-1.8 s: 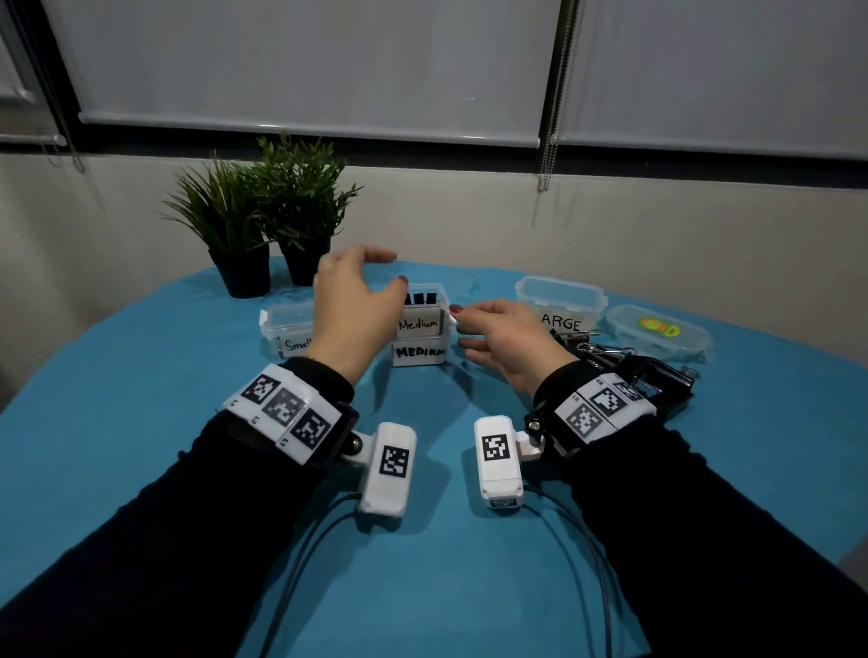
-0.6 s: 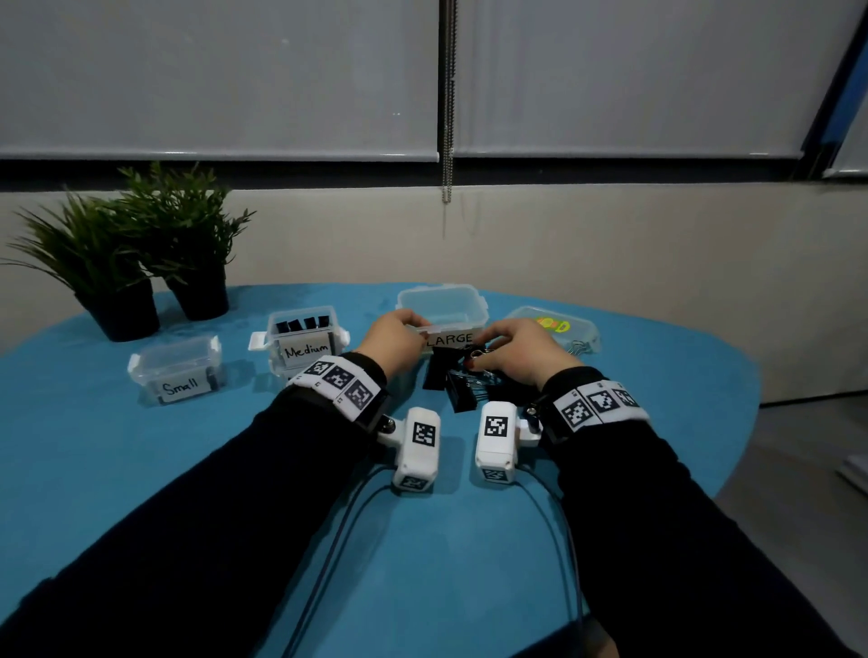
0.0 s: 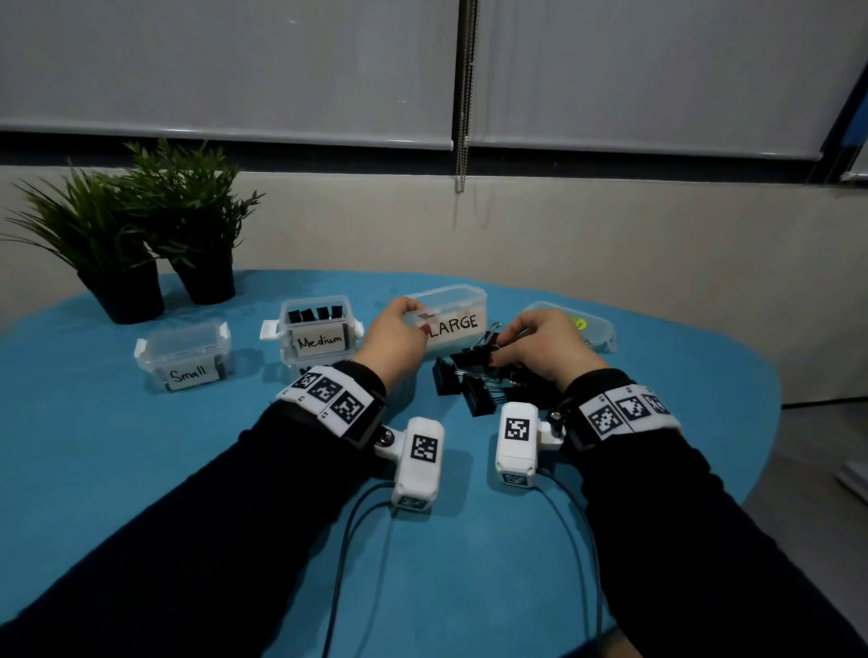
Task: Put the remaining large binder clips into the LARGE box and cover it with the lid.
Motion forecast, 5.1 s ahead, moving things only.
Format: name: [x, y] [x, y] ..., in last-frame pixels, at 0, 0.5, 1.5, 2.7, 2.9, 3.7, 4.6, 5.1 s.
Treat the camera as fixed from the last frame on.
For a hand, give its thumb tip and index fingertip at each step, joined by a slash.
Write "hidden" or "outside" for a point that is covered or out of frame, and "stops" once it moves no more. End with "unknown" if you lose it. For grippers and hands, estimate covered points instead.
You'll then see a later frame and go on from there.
clear plastic box labeled LARGE: [446, 316] [437, 322] [460, 297] [458, 284] [456, 289] [457, 294] [468, 294] [454, 293]
large black binder clip: [513, 339] [521, 311] [528, 296] [454, 314] [453, 328] [446, 329] [435, 303] [433, 313]
left hand: [423, 322]/[429, 312] [426, 322]/[429, 320] [472, 315]/[444, 251] [442, 280]/[443, 301] [453, 290]/[444, 304] [447, 291]/[439, 302] [467, 326]/[453, 300] [432, 272]/[439, 293]
right hand: [491, 367]/[501, 347] [511, 319]/[536, 303] [495, 300]/[512, 297] [472, 310]/[470, 294] [468, 318]/[465, 304] [469, 323]/[463, 316] [455, 326]/[434, 319] [440, 347]/[428, 319]

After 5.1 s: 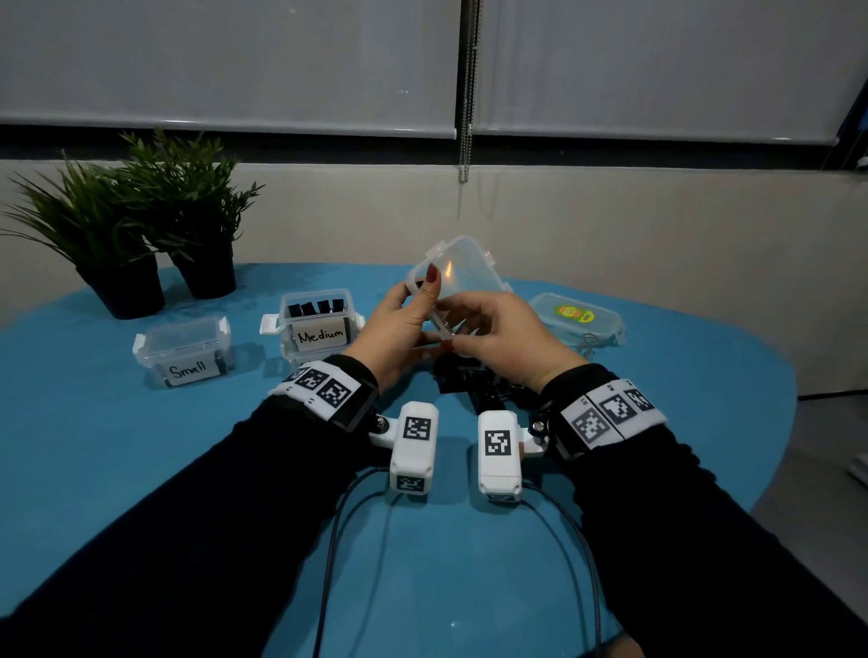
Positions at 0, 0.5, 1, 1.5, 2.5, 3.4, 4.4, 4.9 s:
clear plastic box labeled LARGE: [458, 285] [450, 295] [453, 297] [476, 285] [440, 273] [429, 282] [459, 293] [448, 302]
large black binder clip: [436, 306] [434, 315] [438, 312] hidden hidden hidden [431, 327] hidden
large black binder clip: hidden hidden hidden hidden hidden [458, 361] [484, 319] [464, 336]
left hand: [436, 264]/[443, 285] [433, 244]/[441, 265] [432, 256]/[444, 289] [465, 288]/[459, 300] [449, 288]/[453, 293] [424, 316]/[410, 298] [438, 313]/[435, 294] [432, 329]/[423, 304]
right hand: [444, 341]/[432, 312] [474, 318]/[449, 307] [478, 318]/[456, 305] [472, 304]/[460, 294] [470, 311]/[448, 301] [459, 366]/[463, 351] [481, 318]/[460, 316] [484, 332]/[445, 320]

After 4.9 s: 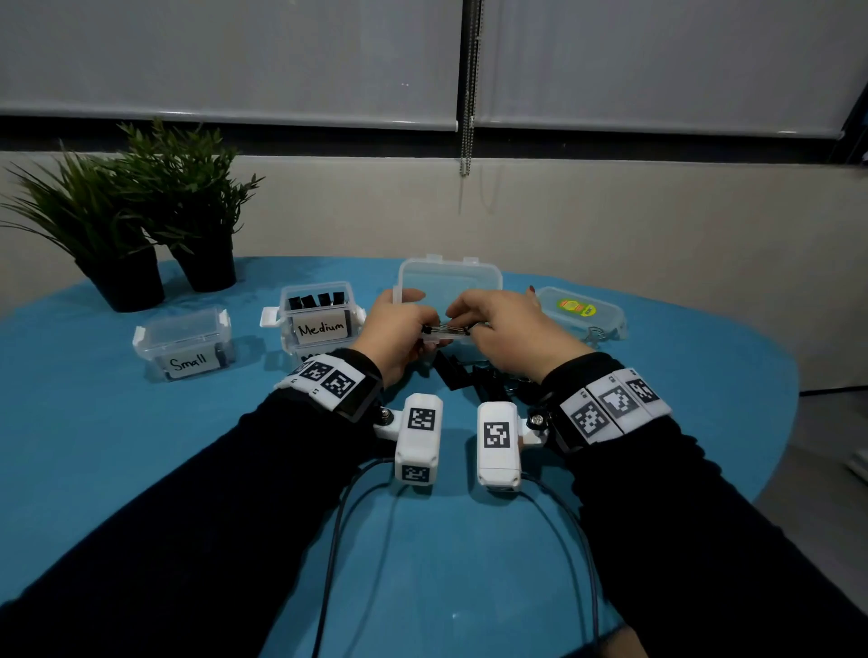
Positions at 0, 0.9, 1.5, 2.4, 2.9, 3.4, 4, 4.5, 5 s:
clear plastic box labeled LARGE: [449, 296] [442, 293] [446, 296] [482, 294] [467, 289] [458, 282] [439, 276] [425, 276] [450, 297]
large black binder clip: [465, 330] [466, 315] [474, 321] hidden hidden hidden [470, 296] [457, 293] [483, 325]
large black binder clip: hidden [500, 360] [497, 263] [453, 319] [440, 319] [437, 312] [405, 289] [397, 289] [418, 300]
large black binder clip: hidden [449, 375] [449, 375] [449, 375] [449, 375] [449, 375] [446, 370] [452, 333] [456, 301]
left hand: [434, 323]/[424, 298] [427, 317]/[415, 294] [434, 320]/[423, 301] [431, 250]/[471, 288] [458, 272]/[458, 286] [444, 293]/[445, 291] [439, 270]/[420, 281] [427, 280]/[402, 285] [443, 300]/[431, 306]
right hand: [485, 326]/[447, 313] [479, 371]/[483, 344] [500, 263]/[508, 244] [473, 308]/[453, 268] [472, 316]/[446, 294] [475, 320]/[446, 286] [439, 391]/[432, 348] [457, 361]/[443, 307] [487, 273]/[484, 253]

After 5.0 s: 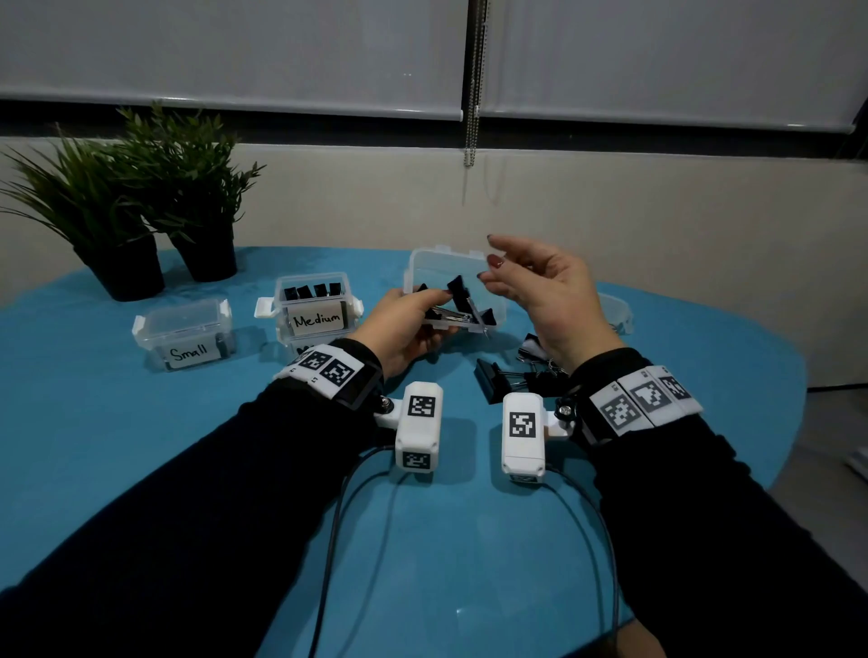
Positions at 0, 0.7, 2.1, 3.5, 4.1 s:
clear plastic box labeled LARGE: [454, 289] [462, 292] [469, 292] [446, 283] [480, 282]
large black binder clip: [460, 293] [475, 307] [481, 317] [472, 306] hidden
large black binder clip: [491, 381] [491, 381] [491, 381] [485, 284] [470, 271]
left hand: [447, 292]/[434, 298] [457, 299]/[455, 303] [461, 284]/[450, 298] [407, 250]/[438, 288] [460, 261]/[465, 290]
right hand: [493, 265]/[490, 245] [482, 292]/[483, 279] [497, 316]/[467, 312] [492, 263]/[482, 256] [479, 255]/[482, 267]

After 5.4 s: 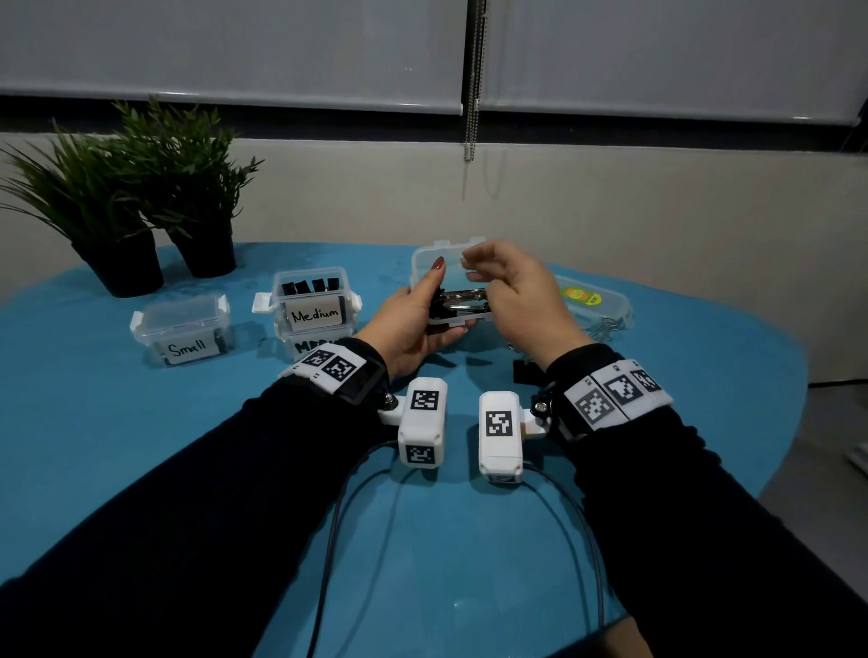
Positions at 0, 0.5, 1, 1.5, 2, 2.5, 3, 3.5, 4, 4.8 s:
clear plastic box labeled LARGE: [458, 281] [461, 284] [453, 283] [480, 293] [484, 296] [459, 284] [460, 284] [459, 283] [470, 290] [483, 296]
large black binder clip: hidden [543, 346] [540, 295] [520, 280] [510, 297] [482, 282] [485, 282] [483, 280] [501, 294] hidden
large black binder clip: [530, 372] [530, 372] [530, 372] [530, 372] [530, 372] [530, 372] [535, 372] [538, 364] [461, 260] [478, 292]
left hand: [444, 260]/[455, 285] [448, 270]/[451, 295] [440, 266]/[441, 291] [466, 269]/[477, 299] [471, 274]/[479, 302] [441, 263]/[450, 293] [436, 257]/[449, 292] [413, 247]/[455, 289] [447, 262]/[461, 296] [452, 256]/[481, 301]
right hand: [499, 294]/[464, 264] [521, 340]/[535, 323] [531, 303]/[539, 271] [514, 277]/[525, 269] [502, 260]/[503, 294] [532, 309]/[549, 310] [488, 356]/[516, 347] [498, 329]/[490, 326] [513, 246]/[517, 244] [477, 295]/[486, 284]

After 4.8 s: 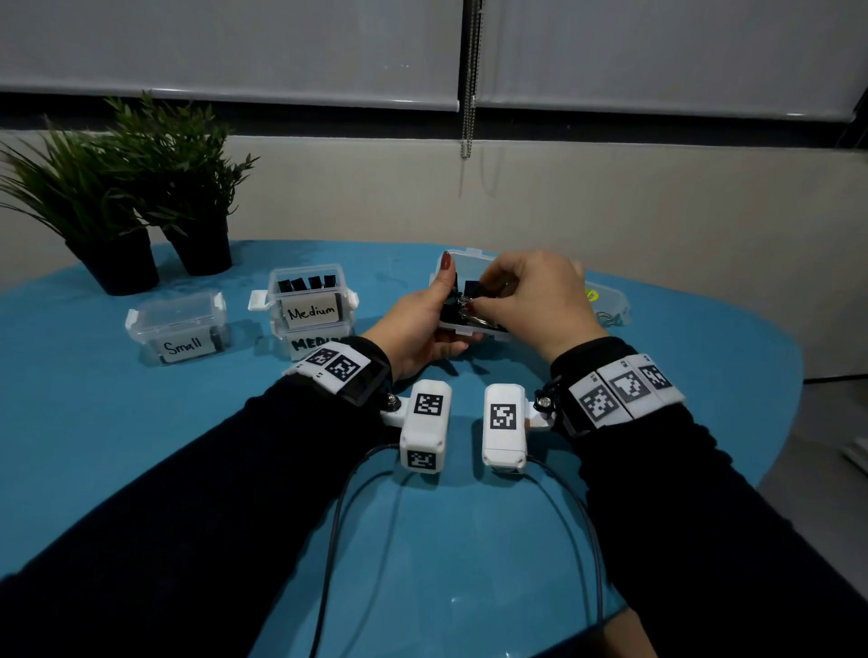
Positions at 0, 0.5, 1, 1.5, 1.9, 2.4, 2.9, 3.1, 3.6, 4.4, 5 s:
clear plastic box labeled LARGE: [480, 293] [466, 284] [470, 287] [469, 288] [476, 292] [480, 296] [484, 299] [484, 299] [481, 292] [461, 289] [487, 290]
large black binder clip: hidden hidden [505, 292] [504, 287] hidden hidden hidden hidden hidden hidden [523, 284]
large black binder clip: [475, 289] [462, 288] [484, 260] [515, 222] [499, 236] [499, 238] [466, 263] [471, 263] [454, 272] [431, 273] [452, 274]
left hand: [449, 252]/[478, 298] [427, 249]/[459, 291] [436, 250]/[465, 294] [433, 249]/[464, 292] [443, 249]/[468, 295] [457, 266]/[472, 299] [473, 284]/[481, 306] [474, 286]/[483, 307] [466, 269]/[481, 303] [462, 269]/[464, 297] [481, 275]/[483, 301]
right hand: [474, 292]/[483, 281] [482, 294]/[484, 273] [523, 244]/[528, 245] [516, 245]/[534, 275] [505, 255]/[536, 277] [497, 256]/[523, 246] [480, 269]/[494, 270] [482, 275]/[494, 276] [489, 280]/[464, 269] [489, 298]/[440, 283] [568, 308]/[570, 298]

